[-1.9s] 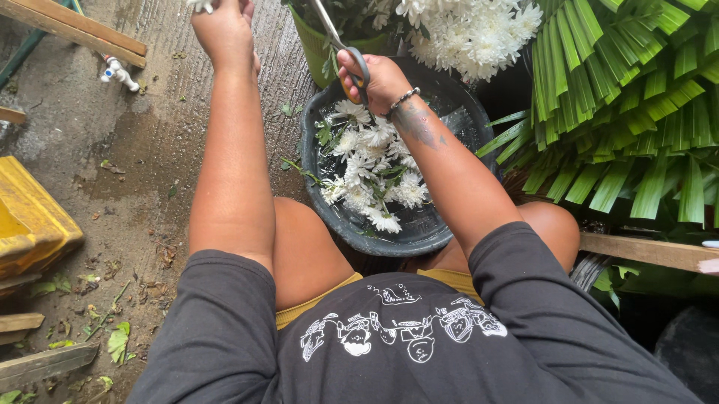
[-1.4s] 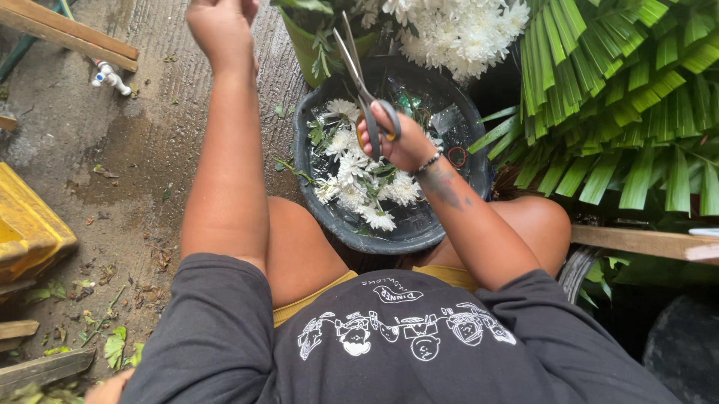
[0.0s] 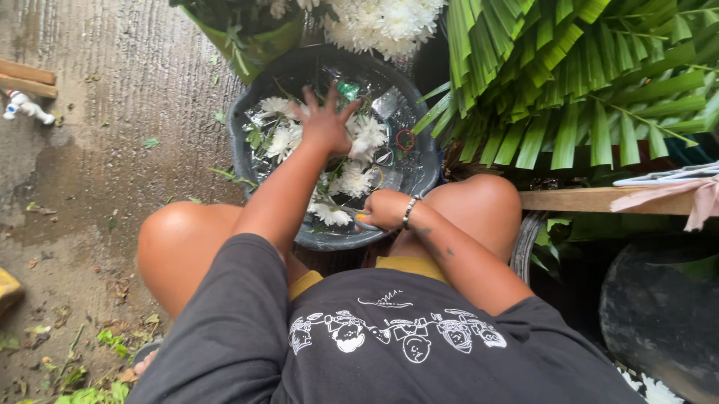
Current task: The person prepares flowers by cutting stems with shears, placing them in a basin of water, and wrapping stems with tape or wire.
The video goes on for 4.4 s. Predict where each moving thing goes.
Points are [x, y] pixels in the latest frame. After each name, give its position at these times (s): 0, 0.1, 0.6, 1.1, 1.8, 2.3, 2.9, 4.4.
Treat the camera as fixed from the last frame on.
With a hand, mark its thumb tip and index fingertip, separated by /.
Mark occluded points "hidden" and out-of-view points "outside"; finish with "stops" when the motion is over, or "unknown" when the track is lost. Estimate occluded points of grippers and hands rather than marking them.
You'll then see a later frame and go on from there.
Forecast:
scissors with grey and yellow handles: [358, 217] [359, 212] [356, 215] [359, 217] [360, 217] [362, 219] [360, 221] [470, 137]
left hand: [350, 140]/[355, 107] [354, 150]/[348, 108] [354, 165]/[333, 153] [386, 161]/[387, 138] [357, 158]/[361, 115] [333, 152]/[304, 125] [345, 192]/[318, 158] [324, 155]/[324, 157]
right hand: [361, 224]/[375, 226] [364, 221]/[378, 221] [364, 227]/[377, 222] [364, 225]/[381, 220] [366, 225]/[383, 219] [367, 226]/[384, 216] [366, 227]/[384, 219] [479, 152]/[484, 152]

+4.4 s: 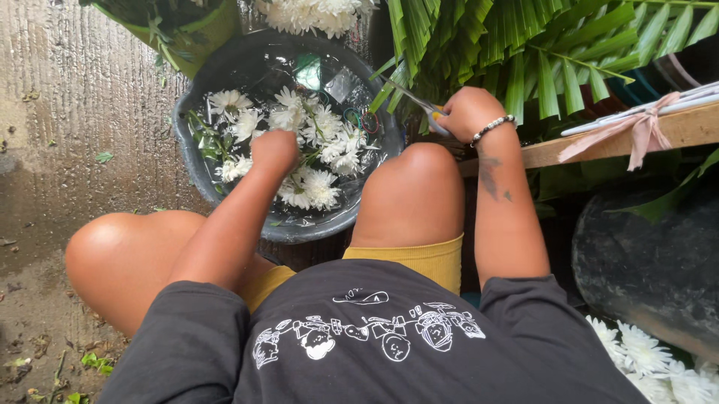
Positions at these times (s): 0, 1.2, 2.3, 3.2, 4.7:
white chrysanthemum with short stem: hidden [306, 100] [317, 56] [335, 49] [336, 58]
cluster of cut white chrysanthemums: [298, 146] [280, 164] stops
left hand: [288, 146]/[288, 149] [287, 120]/[288, 115] [295, 132]/[303, 130] [325, 127]/[326, 125] [329, 133]/[320, 119]
right hand: [438, 122]/[444, 123] [333, 153]/[347, 151] [315, 117]/[317, 124] [317, 116]/[318, 109] [325, 106]/[328, 101]

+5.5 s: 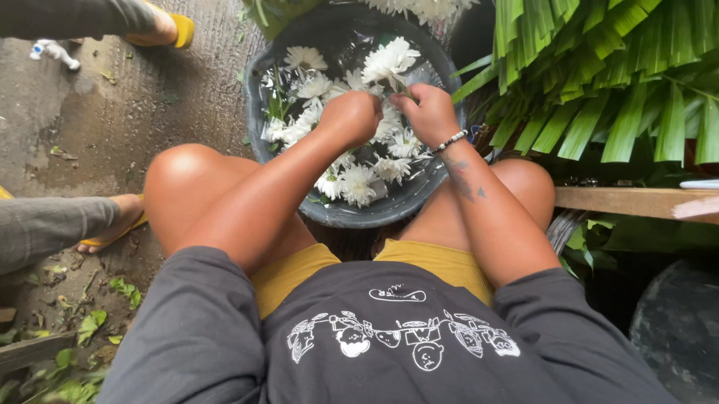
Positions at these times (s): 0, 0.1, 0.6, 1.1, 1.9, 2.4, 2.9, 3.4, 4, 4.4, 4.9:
white chrysanthemum with short stem: [391, 64] [393, 64] [401, 54] [411, 48] [423, 45] [434, 34] [434, 36] [444, 36] [452, 44] [455, 33] [444, 41]
cluster of cut white chrysanthemums: [343, 144] [343, 144] [343, 144] [343, 144] [343, 144] [337, 122] [352, 131] stops
small clear plastic wrapper: [395, 97] [394, 95] [390, 86] [403, 97] [404, 80] [413, 82] hidden hidden hidden hidden hidden
left hand: [377, 114]/[378, 120] [378, 112]/[380, 119] [395, 97]/[402, 84] [407, 100]/[398, 99] [394, 76]/[387, 74] [361, 168]/[365, 145] [348, 165]/[338, 157] [373, 129]/[370, 134] [377, 105]/[387, 105] [382, 105]/[387, 86] [389, 104]/[391, 86]
right hand: [394, 97]/[397, 99] [395, 99]/[399, 98] [401, 91]/[404, 86] [399, 91]/[400, 87] [405, 87]/[410, 89] [429, 85]/[415, 75] [408, 82]/[404, 69] [411, 77]/[405, 67] [411, 74]/[414, 76] [413, 71]/[415, 75] [404, 79]/[410, 82]

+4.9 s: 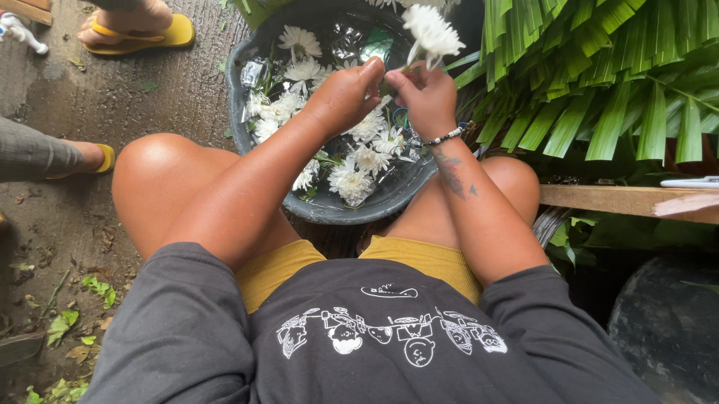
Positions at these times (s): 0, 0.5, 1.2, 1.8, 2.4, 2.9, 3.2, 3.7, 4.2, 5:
white chrysanthemum with short stem: [430, 35] [410, 68] [417, 53] [425, 48] [417, 36] [418, 52] [419, 33] [395, 28] [413, 52] [407, 63]
left hand: [374, 98]/[376, 80] [371, 94]/[370, 75] [375, 94]/[371, 76] [378, 94]/[374, 78] [386, 90]/[377, 76] [373, 87]/[374, 72] [375, 83]/[374, 68] [372, 91]/[375, 75] [375, 100]/[379, 82] [388, 101]/[375, 87]
right hand: [389, 73]/[395, 77] [385, 86]/[399, 105] [386, 79]/[390, 85] [387, 76]/[392, 85] [383, 90]/[389, 80] [386, 92]/[391, 87] [378, 94]/[384, 93] [385, 97]/[379, 93] [383, 103]/[393, 101] [379, 102]/[375, 96]

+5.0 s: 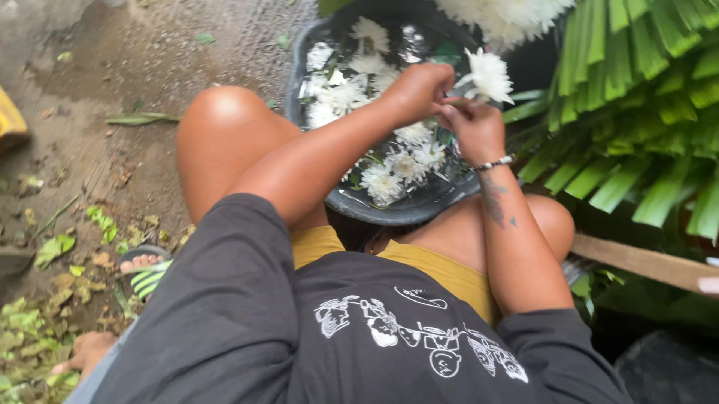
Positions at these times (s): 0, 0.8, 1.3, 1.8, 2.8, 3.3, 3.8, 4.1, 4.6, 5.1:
white chrysanthemum with short stem: [485, 77] [493, 62] [500, 62] [497, 39] [491, 32] [478, 43] [486, 32] [484, 33] [466, 39] [477, 43]
left hand: [453, 109]/[446, 92] [451, 110]/[449, 109] [455, 106]/[457, 100] [460, 82]/[453, 85] [458, 71]/[449, 80] [453, 72]/[447, 78] [455, 73]/[447, 78] [455, 68]/[448, 73] [455, 63]/[446, 67] [458, 68]/[447, 74]
right hand: [445, 108]/[443, 101] [457, 101]/[464, 96] [456, 98]/[463, 88] [469, 101]/[465, 101] [450, 130]/[447, 133] [452, 109]/[455, 114] [441, 143]/[440, 148] [446, 136]/[451, 128] [506, 84]/[502, 76] [520, 142]/[516, 151]

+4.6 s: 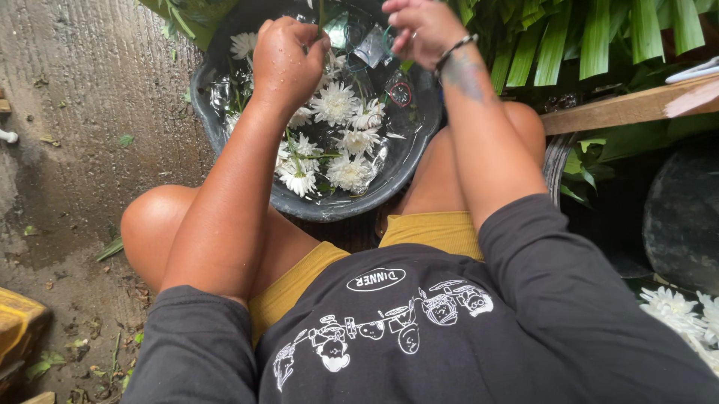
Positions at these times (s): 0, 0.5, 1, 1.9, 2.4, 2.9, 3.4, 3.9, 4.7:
white chrysanthemum with short stem: [320, 8] [332, 5] outside outside outside outside outside outside outside
thin wooden stick: hidden hidden hidden hidden hidden [351, 91] [340, 70] [314, 35] [334, 38]
green rubber band: hidden hidden hidden hidden hidden hidden [355, 30] [352, 69] [337, 45]
left hand: [326, 37]/[322, 45] [331, 40]/[327, 52] [336, 38]/[335, 46] [335, 39]/[333, 46] [342, 45]/[338, 49] [354, 56]/[345, 49] [327, 25]/[326, 28] outside [319, 11]/[321, 19]
right hand: [391, 19]/[385, 13] [452, 54]/[454, 65] [442, 45]/[445, 55] [451, 38]/[453, 43] [378, 39]/[379, 37] [348, 48]/[351, 40] [364, 22]/[365, 0] [356, 51]/[355, 56] [345, 60]/[336, 86]

